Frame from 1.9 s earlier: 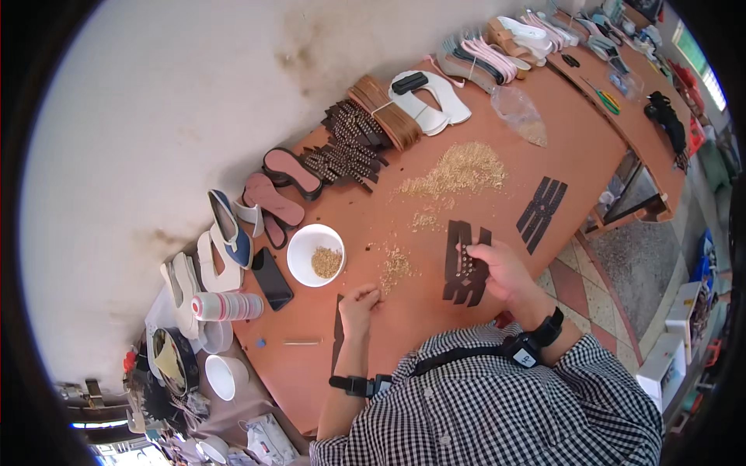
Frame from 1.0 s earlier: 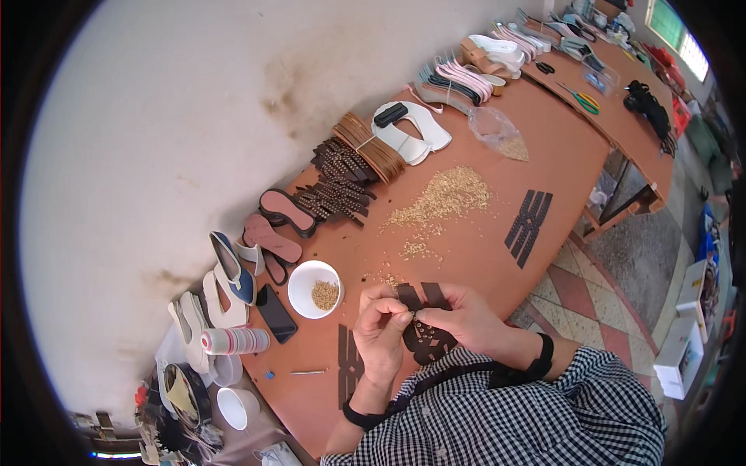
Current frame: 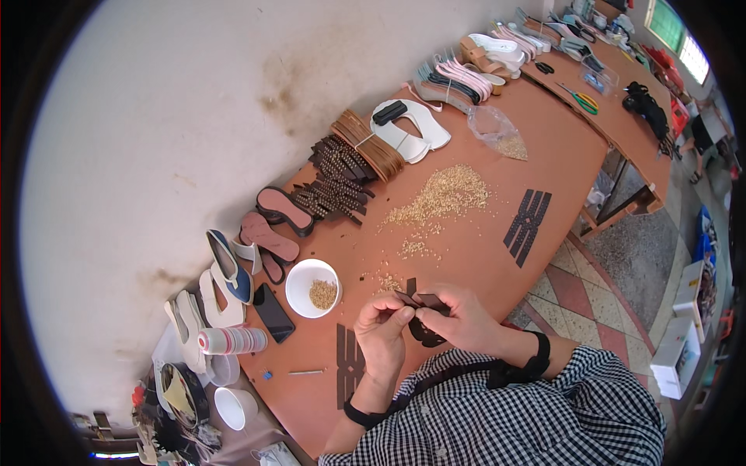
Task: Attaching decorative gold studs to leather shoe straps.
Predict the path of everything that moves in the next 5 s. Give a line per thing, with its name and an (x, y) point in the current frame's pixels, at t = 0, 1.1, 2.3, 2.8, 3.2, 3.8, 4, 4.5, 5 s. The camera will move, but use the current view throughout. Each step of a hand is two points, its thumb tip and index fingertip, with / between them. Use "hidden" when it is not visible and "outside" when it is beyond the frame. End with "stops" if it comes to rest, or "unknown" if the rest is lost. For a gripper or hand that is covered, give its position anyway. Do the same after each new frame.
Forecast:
dark brown slotted leather strap with gold studs: (424, 317) (423, 326) (441, 301) (425, 308) (422, 311) stops
left hand: (410, 312)/(399, 306) (402, 302)/(393, 294) (372, 315)/(371, 313) (399, 308)/(393, 307) (415, 306)/(411, 304) (413, 307)/(411, 305) (412, 309)/(410, 305) (416, 312)/(396, 303) (411, 314)/(391, 304)
right hand: (423, 310)/(417, 305) (412, 306)/(404, 302) (445, 290)/(436, 283) (430, 292)/(424, 285) (427, 302)/(418, 293) (424, 305)/(418, 299) (425, 307)/(417, 300) (425, 310)/(414, 306) (423, 312)/(421, 307)

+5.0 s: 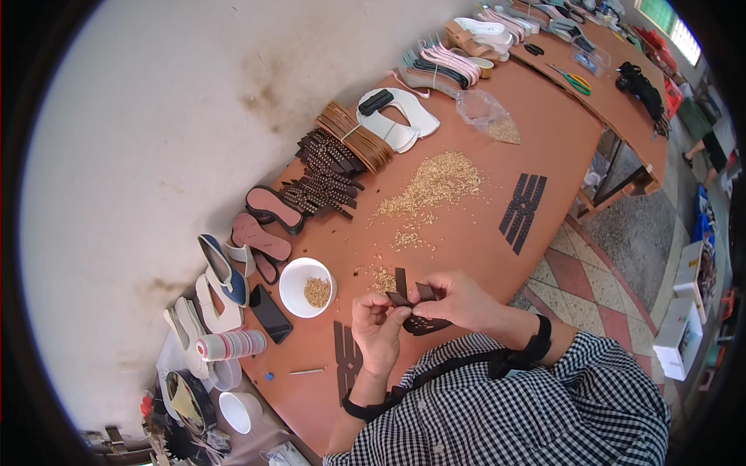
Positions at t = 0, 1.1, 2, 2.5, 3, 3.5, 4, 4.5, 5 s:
left hand: (406, 310)/(384, 301) (408, 310)/(385, 299) (387, 308)/(362, 308) (402, 303)/(374, 292) (406, 297)/(383, 294) (391, 301)/(383, 301) (403, 287)/(398, 285) (405, 298)/(401, 300) (411, 299)/(406, 299)
right hand: (417, 308)/(416, 303) (420, 306)/(413, 300) (398, 306)/(390, 299) (410, 302)/(404, 299) (419, 295)/(414, 289) (403, 302)/(396, 296) (416, 291)/(410, 283) (419, 298)/(411, 293) (423, 305)/(414, 298)

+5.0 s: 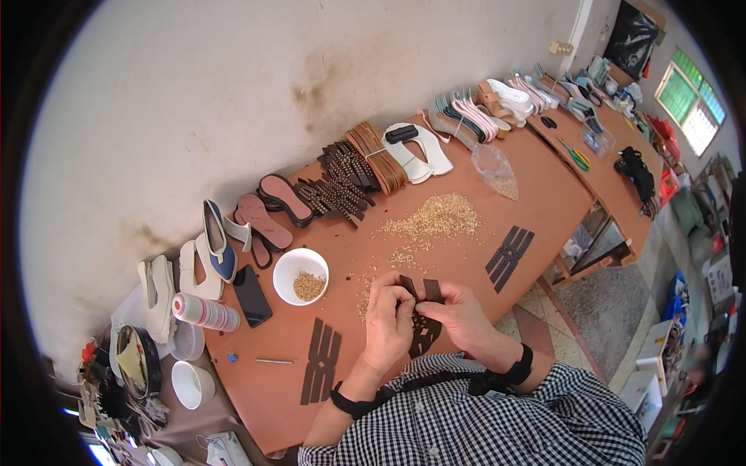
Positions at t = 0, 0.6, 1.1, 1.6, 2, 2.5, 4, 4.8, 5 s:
dark brown slotted leather strap with gold studs: (423, 318) (422, 315) (419, 309) (416, 314) (429, 305) (430, 305) (414, 298) (411, 308) (408, 306)
left hand: (409, 299)/(407, 298) (408, 295)/(406, 293) (404, 297)/(405, 295) (405, 294)/(393, 294) (357, 288)/(358, 279) (357, 321)/(356, 318) (384, 298)/(382, 294) (380, 292)/(381, 287) (378, 293)/(378, 287)
right hand: (420, 305)/(414, 298) (419, 300)/(414, 294) (421, 301)/(419, 294) (414, 304)/(409, 297) (434, 288)/(425, 280) (441, 289)/(430, 280) (419, 293)/(413, 287) (412, 296)/(405, 291) (411, 294)/(404, 288)

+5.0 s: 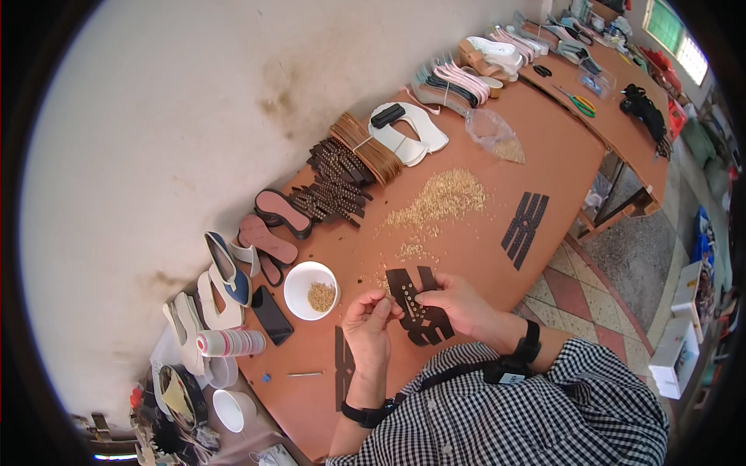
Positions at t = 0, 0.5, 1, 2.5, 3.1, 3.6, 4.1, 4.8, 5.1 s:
dark brown slotted leather strap with gold studs: (418, 308) (417, 305) (416, 309) (418, 313) (419, 317) (436, 301) (439, 291) (436, 301) (436, 297)
left hand: (385, 300)/(383, 294) (394, 310)/(392, 304) (401, 313)/(397, 307) (408, 308)/(391, 301) (404, 307)/(388, 297) (365, 316)/(361, 310) (385, 323)/(381, 321) (384, 322)/(378, 323) (377, 324)/(373, 322)
right hand: (419, 295)/(411, 289) (419, 297)/(411, 292) (417, 302)/(410, 297) (417, 308)/(416, 306) (413, 311)/(409, 307) (438, 280)/(436, 280) (445, 276)/(441, 273) (440, 282)/(430, 280) (440, 284)/(429, 283)

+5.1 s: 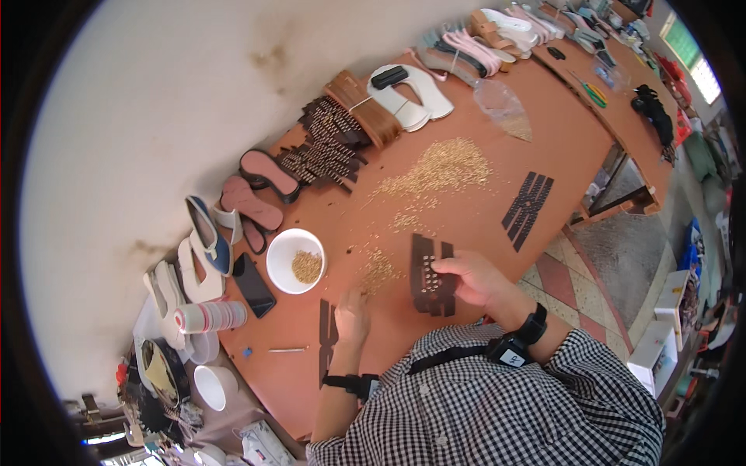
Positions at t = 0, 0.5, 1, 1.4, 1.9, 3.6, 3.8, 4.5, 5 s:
dark brown slotted leather strap with gold studs: (431, 276) (437, 284) (435, 274) (427, 268) (416, 269) (418, 293) stops
left hand: (364, 299)/(360, 296) (363, 297)/(361, 291) (359, 299)/(358, 298) (354, 297)/(353, 296) (363, 289)/(359, 288) (408, 280)/(388, 269) (408, 282)/(385, 270) (409, 290)/(387, 275) (406, 293)/(391, 279)
right hand: (436, 262)/(424, 260) (440, 255)/(432, 254) (438, 253)/(431, 254) (429, 247)/(419, 248) (419, 256)/(407, 249) (416, 278)/(413, 280) (416, 277)/(415, 279) (419, 290)/(418, 282) (416, 292)/(413, 290)

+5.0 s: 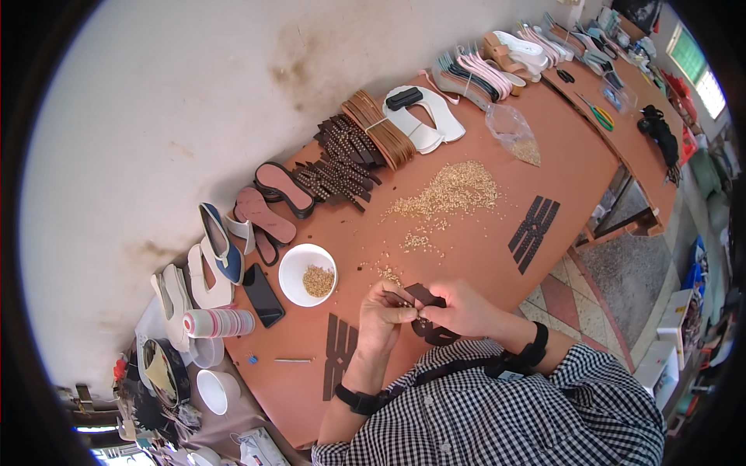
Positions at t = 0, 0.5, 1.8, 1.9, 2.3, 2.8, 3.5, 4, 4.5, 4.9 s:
dark brown slotted leather strap with gold studs: (427, 313) (428, 308) (446, 296) (446, 294) (448, 296) (437, 302) (428, 306) (422, 298) (414, 297) (414, 298)
left hand: (416, 310)/(402, 296) (407, 308)/(395, 281) (379, 305)/(374, 304) (383, 309)/(378, 308) (374, 304)/(372, 303) (372, 305)/(371, 305) (383, 311)/(377, 310) (417, 313)/(412, 314) (424, 317)/(414, 312) (423, 317)/(411, 311)
right hand: (425, 310)/(422, 307) (428, 292)/(418, 289) (455, 281)/(443, 275) (456, 279)/(445, 273) (456, 279)/(447, 276) (445, 287)/(438, 282) (441, 284)/(434, 281) (437, 285)/(430, 283) (429, 290)/(419, 287) (427, 292)/(416, 289)

